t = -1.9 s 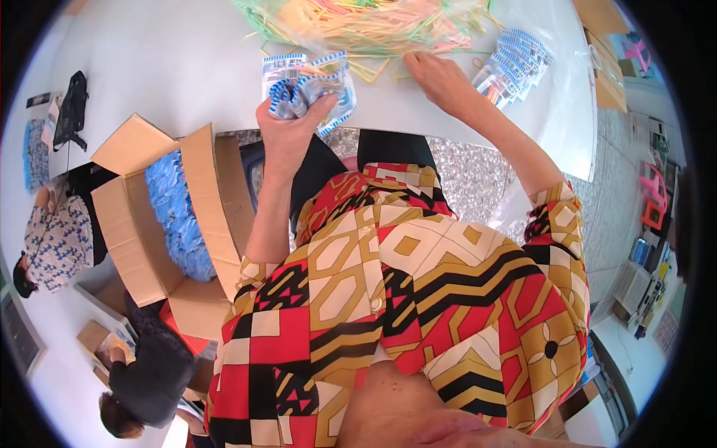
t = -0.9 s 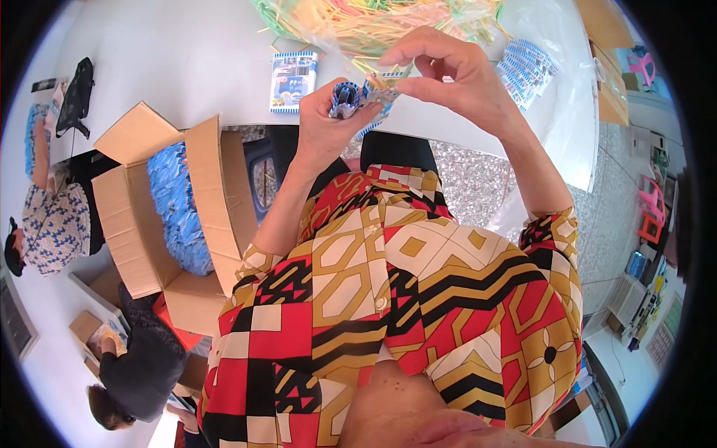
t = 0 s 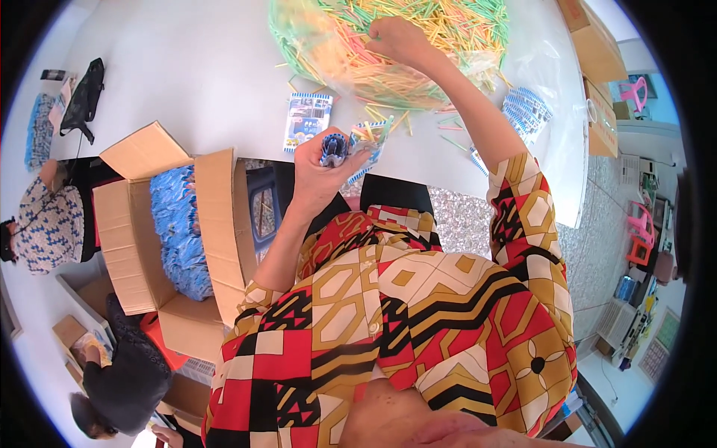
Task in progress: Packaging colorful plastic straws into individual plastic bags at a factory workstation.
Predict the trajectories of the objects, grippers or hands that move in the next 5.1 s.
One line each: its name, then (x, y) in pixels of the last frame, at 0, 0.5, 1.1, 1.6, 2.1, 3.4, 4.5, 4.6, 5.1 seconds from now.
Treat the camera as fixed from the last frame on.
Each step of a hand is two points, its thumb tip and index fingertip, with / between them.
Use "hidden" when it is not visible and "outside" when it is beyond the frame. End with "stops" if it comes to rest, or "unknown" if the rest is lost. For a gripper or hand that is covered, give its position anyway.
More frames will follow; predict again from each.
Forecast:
bunch of empty blue-and-white bags: (334, 148) (331, 147) (339, 142) (335, 141) (346, 146) (371, 130) (385, 128) stops
blue-and-white plastic bag: (366, 147) (363, 146) (371, 140) (369, 147) (372, 150) (478, 143) (493, 149) stops
blue-and-white plastic bag: hidden hidden hidden hidden hidden (393, 157) (408, 168) stops
small bunch of yellow straws: hidden (369, 44) (423, 57) (386, 135) (380, 134) (476, 141) (488, 150) stops
left hand: (366, 155)/(344, 159) (361, 155)/(341, 159) (369, 150)/(347, 154) (371, 150)/(362, 146) (373, 154)/(356, 156) (378, 129)/(379, 122) (394, 129)/(391, 119) (397, 131)/(393, 120) (403, 135)/(399, 125)
right hand: (368, 43)/(378, 39) (371, 42)/(381, 40) (420, 55)/(418, 53) (406, 130)/(388, 126) (395, 135)/(385, 126) (495, 143)/(493, 135) (510, 152)/(511, 149) (510, 153)/(512, 149) (485, 152)/(492, 140)

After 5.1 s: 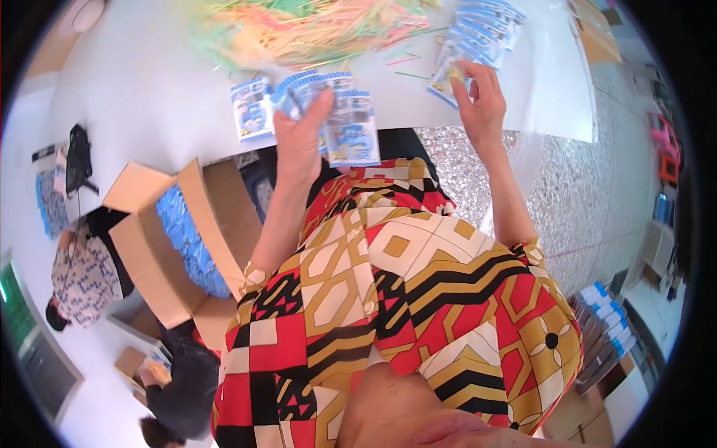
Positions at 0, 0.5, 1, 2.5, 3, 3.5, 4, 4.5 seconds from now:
bunch of empty blue-and-white bags: (305, 99) (270, 113) (239, 125) (289, 127) (266, 128) (267, 128) (231, 115) (266, 82)
blue-and-white plastic bag: (353, 131) (329, 132) (331, 116) (332, 121) (311, 120) (297, 120) (279, 107) (317, 75)
left hand: (327, 95)/(320, 84) (294, 107)/(291, 98) (235, 110)/(246, 107) (321, 132)/(320, 121) (307, 126)/(292, 131) (302, 125)/(288, 131) (276, 111)/(254, 94) (310, 82)/(289, 65)
right hand: (454, 84)/(458, 66) (333, 119)/(336, 118) (331, 93)/(331, 91) (326, 116)/(318, 106) (338, 118)/(314, 85) (306, 133)/(307, 125) outside outside

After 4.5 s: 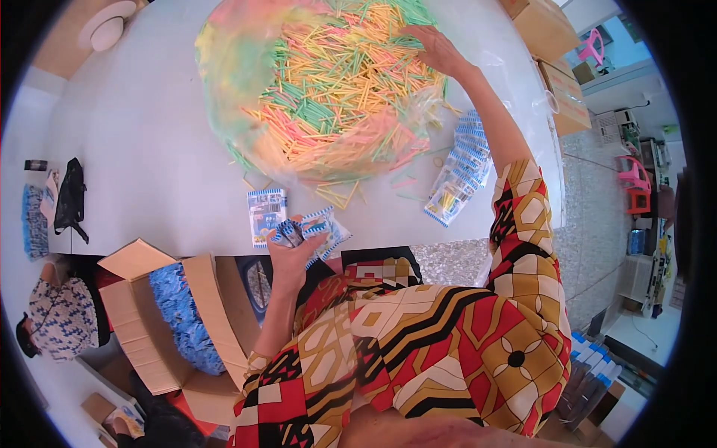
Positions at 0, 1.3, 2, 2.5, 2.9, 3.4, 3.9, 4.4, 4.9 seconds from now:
bunch of empty blue-and-white bags: (288, 233) (302, 213) (311, 197) (309, 224) (320, 286) (325, 281) (322, 278) (324, 280) (331, 275)
blue-and-white plastic bag: (325, 231) (339, 212) (346, 196) (347, 223) (356, 284) (358, 277) stops
small bunch of green and yellow straws: hidden hidden hidden (404, 29) (412, 148) (396, 227) (389, 226) (390, 231) (385, 270)
left hand: (320, 237)/(304, 220) (332, 216)/(319, 200) (341, 198)/(330, 185) (342, 224)/(333, 209) (353, 285)/(345, 270) (355, 283)/(345, 271) (351, 279)/(341, 268) (352, 281)/(347, 273) (354, 279)/(349, 277)
right hand: (421, 52)/(401, 31) (398, 35)/(391, 23) (394, 14)/(391, 4) (397, 9)/(394, 15) (406, 129)/(397, 135) (376, 227)/(383, 233) (368, 232)/(370, 229) (367, 232)/(368, 229) (400, 234)/(379, 249)

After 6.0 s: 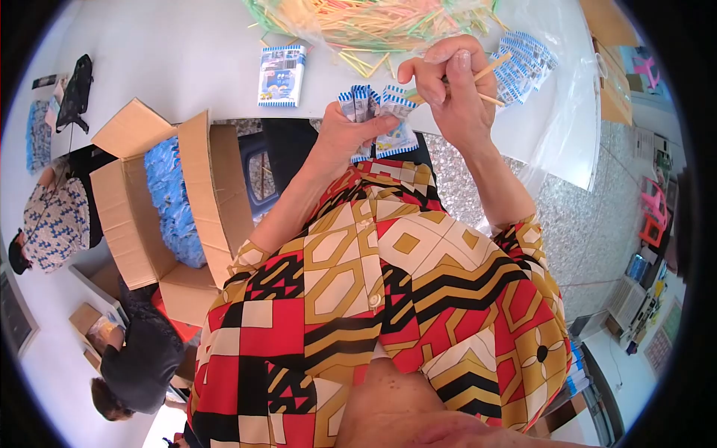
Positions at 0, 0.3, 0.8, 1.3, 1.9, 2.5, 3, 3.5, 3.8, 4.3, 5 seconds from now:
bunch of empty blue-and-white bags: (358, 108) (363, 108) (367, 101) (362, 99) (358, 97) (320, 91) (324, 83) (353, 82) (358, 85) (359, 86) (361, 92)
blue-and-white plastic bag: (395, 121) (397, 122) (398, 114) (391, 109) (389, 105) (366, 96) (421, 71) (461, 99) (468, 94) (496, 106) (496, 106)
small bunch of green and yellow straws: (443, 83) (437, 78) (420, 79) (397, 83) (403, 83) (372, 60) (422, 68) (460, 102) (465, 94) (480, 100) (480, 100)
left hand: (395, 123)/(386, 118) (397, 124)/(390, 117) (397, 116)/(392, 110) (390, 111)/(385, 103) (382, 107)/(374, 106) (360, 98)/(356, 87) (356, 84)/(354, 78) (377, 88)/(381, 78) (380, 91)/(386, 78) (380, 95)/(389, 79) (385, 112)/(382, 97)
right hand: (463, 54)/(432, 60) (439, 40)/(408, 50) (414, 41)/(383, 56) (395, 49)/(367, 33) (413, 71)/(368, 36) (398, 48)/(380, 30) (447, 68)/(440, 56) (485, 100)/(481, 91) (488, 104)/(486, 96) (512, 89)/(522, 77) (391, 98)/(390, 88)

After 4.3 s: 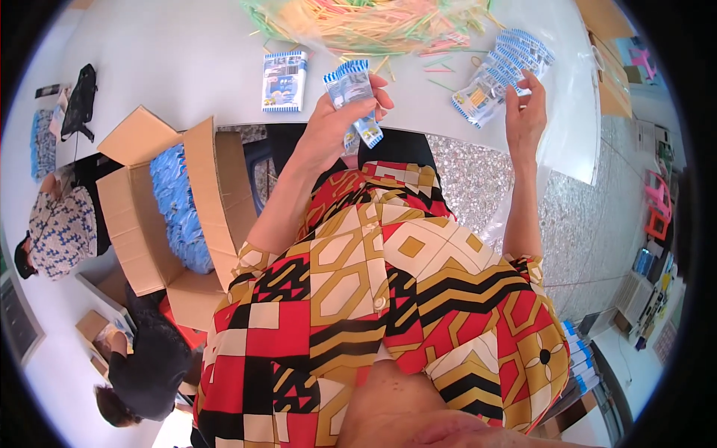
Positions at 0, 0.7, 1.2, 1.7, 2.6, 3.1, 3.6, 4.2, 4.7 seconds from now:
bunch of empty blue-and-white bags: (352, 94) (355, 100) (342, 99) (341, 106) (334, 106) (334, 99) (330, 94) (347, 107) (292, 73)
blue-and-white plastic bag: hidden hidden (365, 118) (381, 121) (376, 100) (367, 88) (376, 88) (388, 104) (331, 62)
left hand: (372, 102)/(382, 85) (378, 118)/(375, 104) (377, 118)/(368, 99) (375, 122)/(374, 113) (372, 113)/(367, 107) (362, 104)/(349, 102) (377, 95)/(363, 91) (398, 111)/(387, 93) (341, 70)/(334, 58)
right hand: (507, 87)/(517, 74) (383, 105)/(381, 95) (379, 106)/(395, 94) (378, 103)/(392, 88) (387, 92)/(380, 72) (387, 109)/(381, 92) (408, 54)/(395, 37) outside outside

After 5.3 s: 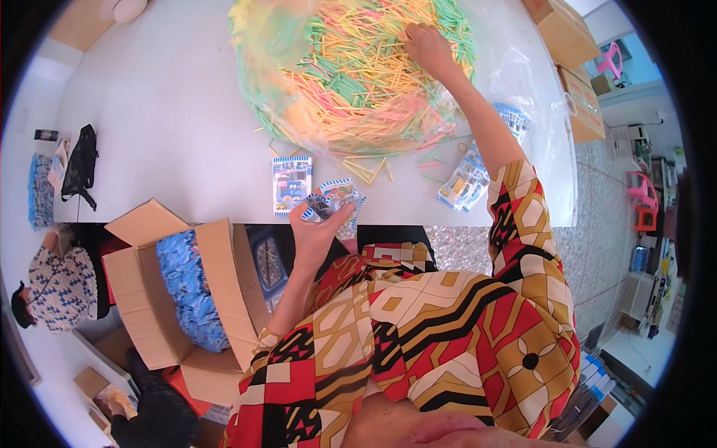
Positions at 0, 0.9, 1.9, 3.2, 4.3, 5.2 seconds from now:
bunch of empty blue-and-white bags: (317, 208) (339, 205) (321, 202) (325, 203) (332, 207) (322, 202)
blue-and-white plastic bag: (343, 200) (368, 201) (350, 198) (346, 197) (354, 205) (343, 196)
small bunch of yellow and pink straws: hidden (440, 23) (425, 77) (394, 159) (367, 188) (347, 180)
left hand: (349, 205)/(344, 194) (372, 205)/(361, 189) (351, 203)/(340, 188) (348, 205)/(345, 198) (353, 219)/(351, 217) (340, 212)/(337, 203)
right hand: (407, 42)/(410, 35) (432, 18)/(434, 25) (432, 31)/(421, 41) (378, 148)/(378, 156) (361, 177)/(344, 180) (333, 157)/(325, 173)

